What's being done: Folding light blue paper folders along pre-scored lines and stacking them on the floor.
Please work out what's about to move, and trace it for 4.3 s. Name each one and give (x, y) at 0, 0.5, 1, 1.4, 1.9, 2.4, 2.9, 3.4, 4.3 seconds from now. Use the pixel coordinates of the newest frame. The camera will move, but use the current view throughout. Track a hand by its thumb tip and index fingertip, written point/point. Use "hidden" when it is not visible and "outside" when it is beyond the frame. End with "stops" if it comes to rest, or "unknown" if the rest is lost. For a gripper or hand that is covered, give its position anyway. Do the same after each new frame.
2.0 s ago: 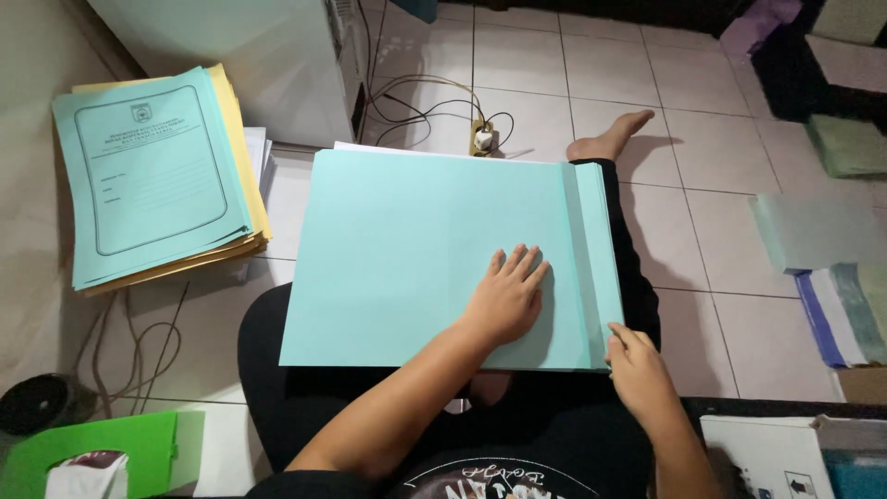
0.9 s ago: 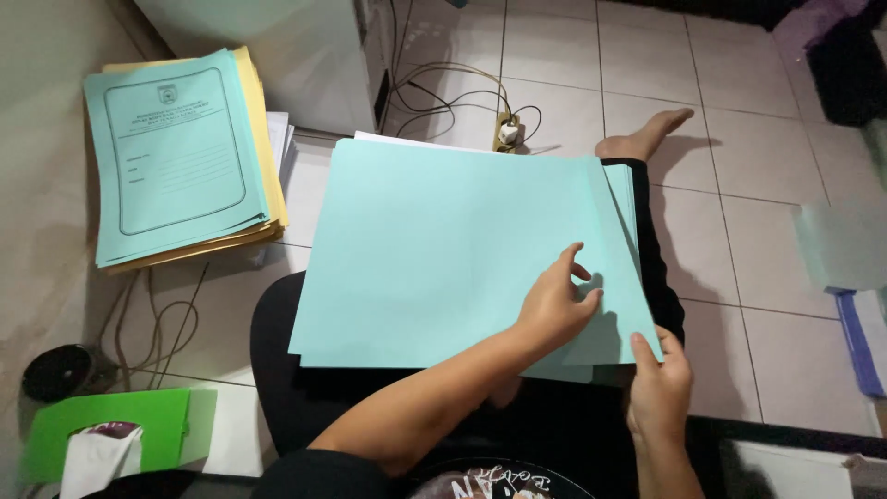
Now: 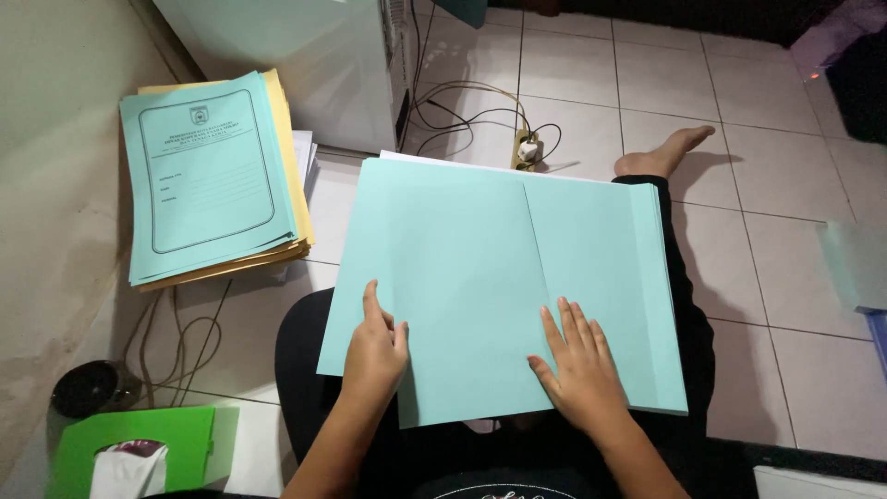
light blue paper folder: (464, 291) (458, 281) (457, 280) (455, 282) (450, 278) (453, 284) (447, 278) (462, 271) (462, 272)
left hand: (400, 327)/(368, 283) (535, 251)/(535, 218) (512, 213)/(512, 183) (504, 210)/(504, 180) (497, 208)/(491, 178) (500, 211)/(492, 180) (519, 211)/(516, 180) (420, 204)/(401, 177) (435, 386)/(441, 322)
right hand: (530, 355)/(548, 308) (522, 416)/(525, 328) (530, 300)/(533, 259) (521, 235)/(519, 201) (539, 322)/(535, 281) (519, 237)/(518, 203) (544, 364)/(546, 316) (530, 289)/(537, 250) (510, 222)/(518, 186)

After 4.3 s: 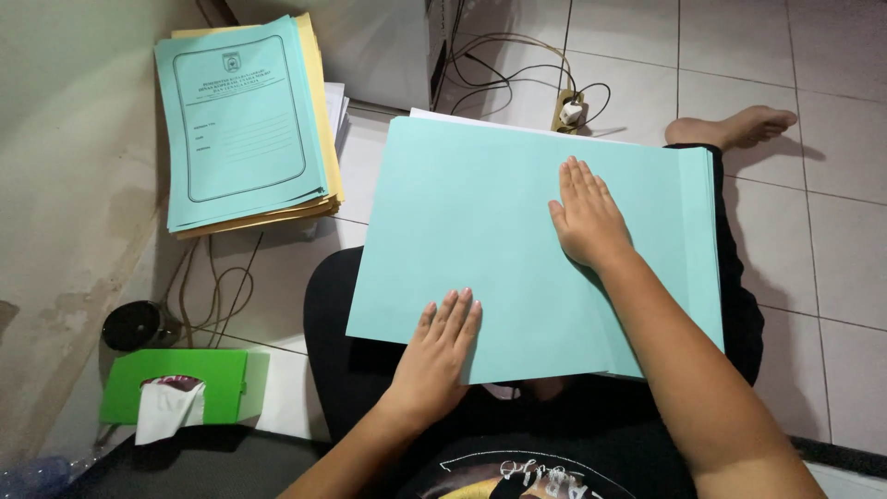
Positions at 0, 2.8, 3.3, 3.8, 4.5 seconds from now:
light blue paper folder: (499, 252) (248, 132) stops
light blue paper folder: (663, 243) (663, 243) (663, 243) (613, 256) (614, 255)
left hand: (462, 367)/(473, 304) (315, 234)/(291, 214) (651, 338)/(668, 334) (697, 337)/(734, 335) (693, 333)/(734, 339)

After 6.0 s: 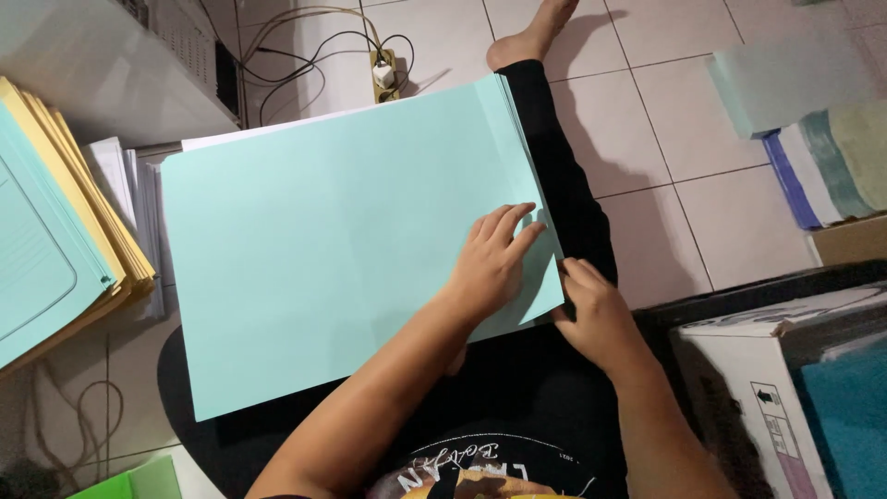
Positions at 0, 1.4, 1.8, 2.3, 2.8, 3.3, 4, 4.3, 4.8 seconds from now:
light blue paper folder: (353, 243) (358, 244) (351, 244) (366, 245) (336, 245) (346, 241) (351, 243) stops
left hand: (512, 242)/(544, 221) (519, 244)/(530, 239) (511, 241)/(525, 224) (480, 245)/(486, 234) (478, 193)/(481, 153) (466, 187)/(454, 144) (465, 180)/(450, 138) (465, 177)/(452, 138) (456, 178)/(442, 138)
right hand: (559, 301)/(546, 281) (558, 277)/(552, 260) (530, 301)/(535, 263) (541, 292)/(534, 243) (497, 299)/(495, 253) (482, 236)/(479, 191) (462, 133)/(454, 96) (487, 219)/(478, 177) (452, 125)/(447, 89)

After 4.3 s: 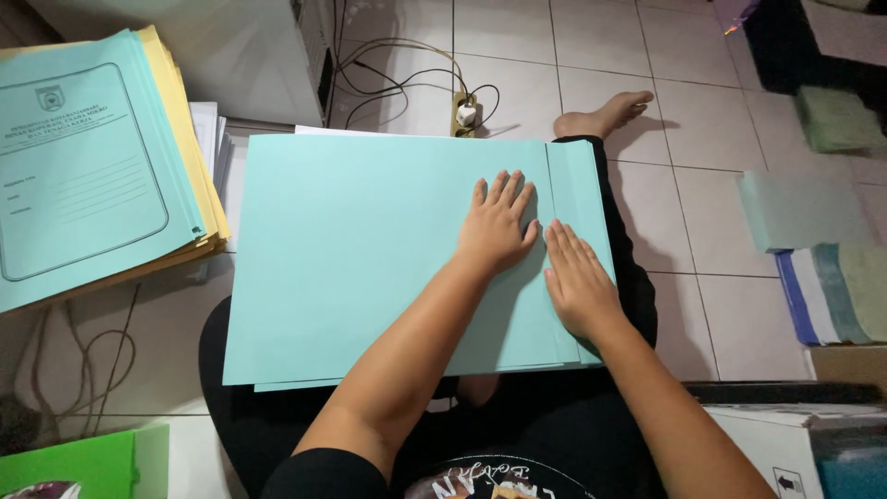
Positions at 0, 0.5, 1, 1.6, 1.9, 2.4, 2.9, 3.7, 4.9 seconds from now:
light blue paper folder: (402, 258) (393, 258) (393, 257) (401, 261) (397, 261) (401, 257) (474, 256) (413, 272) (411, 275)
left hand: (536, 222)/(528, 185) (530, 221)/(522, 182) (540, 228)/(541, 184) (548, 202)/(549, 161) (551, 300)/(560, 259) (537, 293)/(553, 270) (475, 294)/(495, 285) (356, 306)/(326, 265) (478, 157)/(465, 153)
right hand: (547, 265)/(546, 225) (528, 173)/(529, 140) (553, 332)/(556, 287) (555, 339)/(565, 292) (554, 346)/(567, 309) (570, 330)/(577, 311) (647, 305)/(658, 308) (487, 324)/(499, 279) (485, 320)/(493, 267)

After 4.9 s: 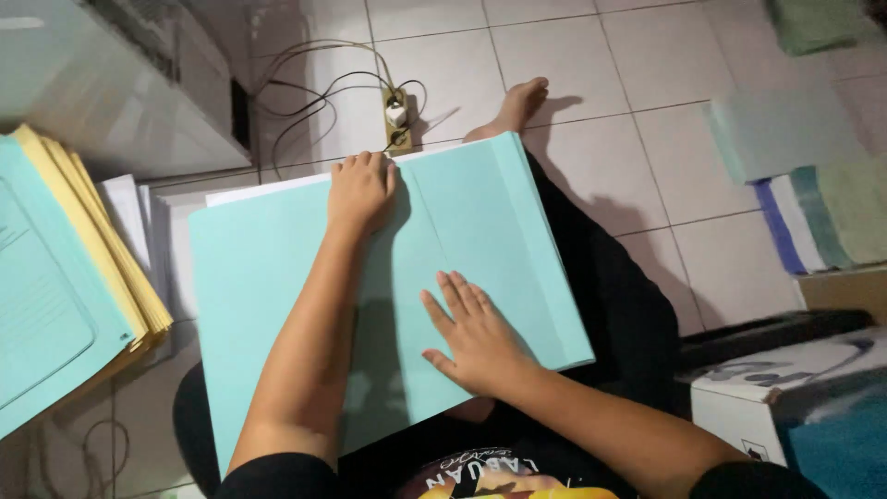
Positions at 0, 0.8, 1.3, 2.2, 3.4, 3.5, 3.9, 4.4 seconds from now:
light blue paper folder: (353, 312) (355, 306) (351, 304) (351, 303) (356, 307) (354, 309) (370, 301) (377, 300)
left hand: (402, 162)/(390, 159) (397, 209)/(387, 169) (395, 203)/(383, 167) (446, 238)/(449, 192) (404, 308)/(396, 263) (418, 350)/(407, 302) (348, 290)/(298, 264) (326, 223)/(279, 199)
right hand: (431, 346)/(432, 287) (417, 240)/(416, 197) (438, 302)/(439, 255) (449, 352)/(451, 301) (443, 334)/(445, 282) (446, 348)/(448, 295) (443, 334)/(449, 281) (446, 322)/(451, 268)

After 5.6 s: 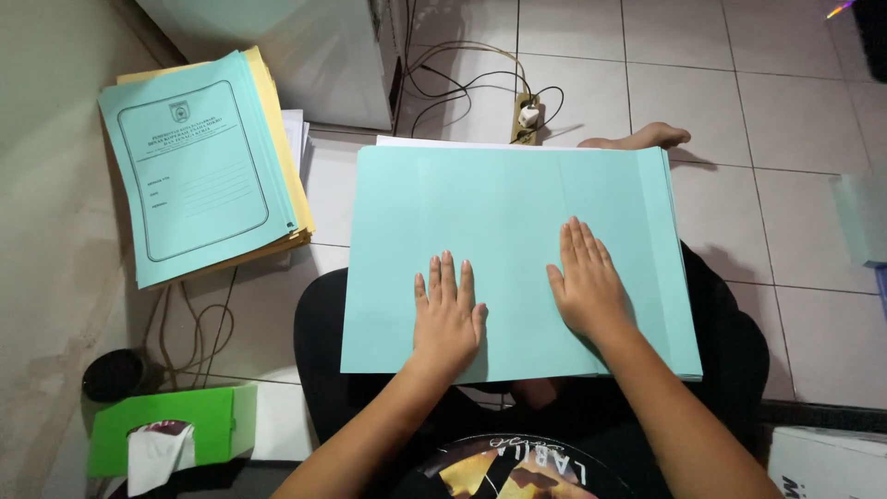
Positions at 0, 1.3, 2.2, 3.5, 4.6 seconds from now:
light blue paper folder: (492, 263) (494, 265) (492, 269) (383, 241) (164, 188)
left hand: (483, 306)/(465, 265) (478, 327)/(455, 280) (475, 380)/(469, 318) (367, 310)/(379, 328) (299, 299)/(256, 296)
right hand: (549, 266)/(566, 229) (544, 314)/(562, 273) (532, 211)/(546, 176) (518, 255)/(491, 256) (462, 298)/(458, 290)

